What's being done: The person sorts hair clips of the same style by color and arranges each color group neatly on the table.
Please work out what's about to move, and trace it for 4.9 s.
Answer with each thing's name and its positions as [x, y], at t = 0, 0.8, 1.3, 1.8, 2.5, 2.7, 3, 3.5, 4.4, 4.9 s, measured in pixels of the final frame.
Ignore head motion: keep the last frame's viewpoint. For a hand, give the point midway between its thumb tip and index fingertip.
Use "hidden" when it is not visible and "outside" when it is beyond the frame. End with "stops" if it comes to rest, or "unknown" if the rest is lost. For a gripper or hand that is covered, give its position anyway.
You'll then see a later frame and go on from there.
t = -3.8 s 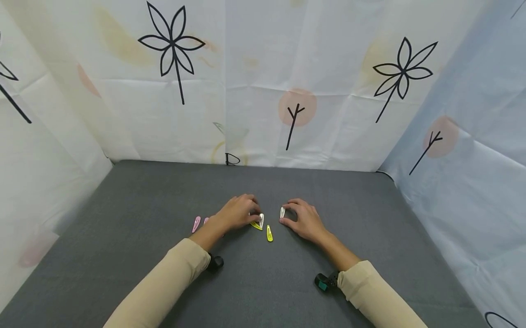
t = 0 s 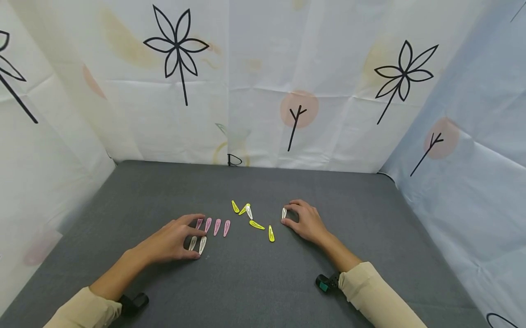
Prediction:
white hair clip: [249, 212] [249, 212] [249, 212] [249, 212] [250, 212] [249, 212] [250, 212] [250, 212] [243, 230] [219, 240]
left hand: [201, 248] [203, 247] [218, 227] [242, 214] [250, 214] [250, 215] [249, 216] [250, 216] [242, 233] [219, 244]

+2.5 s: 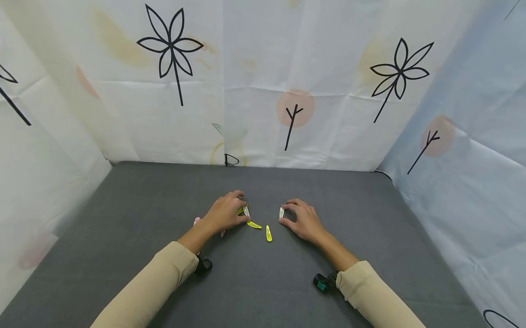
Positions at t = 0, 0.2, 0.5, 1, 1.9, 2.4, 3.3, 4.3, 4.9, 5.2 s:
white hair clip: [247, 212] [246, 212] [247, 212] [247, 212] [239, 230] [216, 241] [209, 247] stops
left hand: [247, 214] [247, 215] [247, 216] [247, 216] [239, 233] [215, 245] [209, 252] stops

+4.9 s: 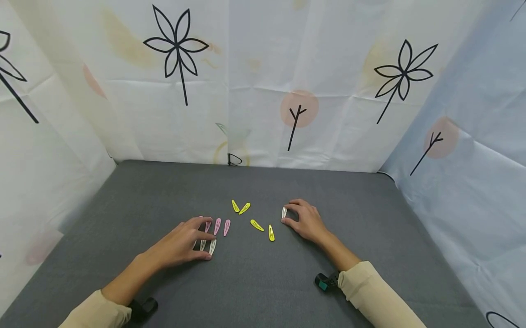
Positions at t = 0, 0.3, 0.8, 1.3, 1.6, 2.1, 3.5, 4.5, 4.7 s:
white hair clip: [284, 212] [284, 212] [271, 215] [241, 236] [230, 243] [225, 245] [223, 249] stops
right hand: [282, 215] [282, 215] [269, 219] [238, 241] [226, 247] [221, 249] [241, 239] [273, 227] [273, 226]

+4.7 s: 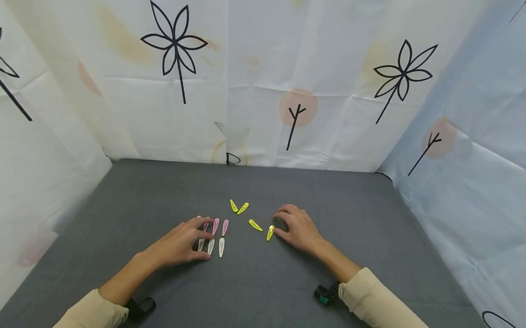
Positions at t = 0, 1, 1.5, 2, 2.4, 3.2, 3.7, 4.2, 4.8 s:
yellow hair clip: [255, 225] [255, 225] [255, 225] [255, 225] [256, 225] [255, 225] [255, 226] [253, 233] [241, 246]
left hand: [209, 252] [211, 249] [215, 243] [241, 233] [251, 233] [254, 230] [256, 230] [254, 237] [241, 252]

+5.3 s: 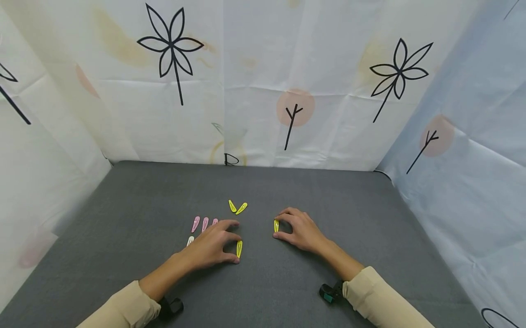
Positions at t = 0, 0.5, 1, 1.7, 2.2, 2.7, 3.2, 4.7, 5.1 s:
yellow hair clip: [242, 209] [242, 209] [242, 209] [242, 209] [242, 208] [243, 208] [242, 207] [247, 242] [247, 250]
left hand: [239, 253] [238, 244] [233, 217] [237, 211] [236, 215] [239, 212] [241, 210] [247, 246] [248, 255]

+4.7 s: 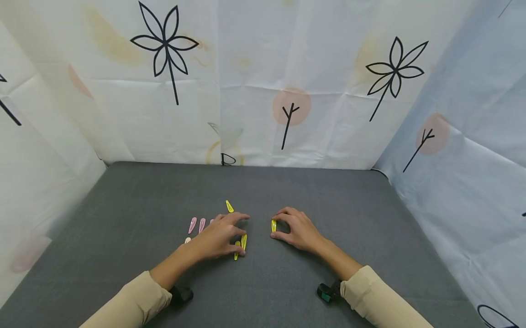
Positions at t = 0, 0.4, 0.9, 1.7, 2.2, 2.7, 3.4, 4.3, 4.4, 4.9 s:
left hand: [244, 247] [246, 256] [246, 256] [245, 250] [229, 221] [224, 209] [224, 213] [225, 207] stops

